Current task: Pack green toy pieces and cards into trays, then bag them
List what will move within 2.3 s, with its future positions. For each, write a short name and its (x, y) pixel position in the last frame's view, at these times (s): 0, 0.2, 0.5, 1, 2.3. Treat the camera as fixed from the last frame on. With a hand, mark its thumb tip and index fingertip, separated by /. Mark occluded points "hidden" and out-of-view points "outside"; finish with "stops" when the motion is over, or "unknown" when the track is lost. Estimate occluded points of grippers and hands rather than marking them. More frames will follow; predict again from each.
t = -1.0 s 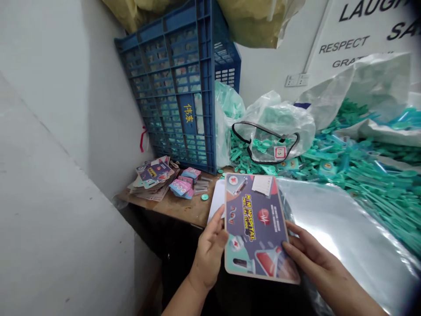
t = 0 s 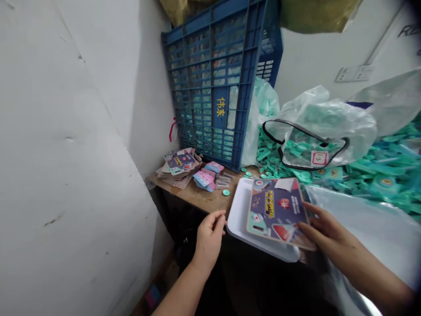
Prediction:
purple Mini Hospital card: (279, 211) (261, 206) (260, 202) (261, 204) (251, 195)
left hand: (224, 217)/(225, 213) (220, 222)/(220, 215) (223, 224)/(226, 217) (222, 231)/(226, 225) (200, 264)/(206, 261)
right hand: (297, 221)/(298, 204) (282, 221)/(280, 211) (276, 226)/(269, 220) (255, 242)/(246, 237) (204, 180)/(206, 184)

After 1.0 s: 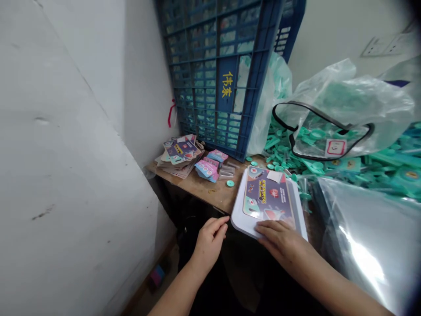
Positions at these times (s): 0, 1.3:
purple Mini Hospital card: (268, 197) (259, 188)
left hand: (226, 225)/(230, 218) (201, 255)/(208, 252)
right hand: (261, 237)/(252, 231) (207, 171)/(208, 175)

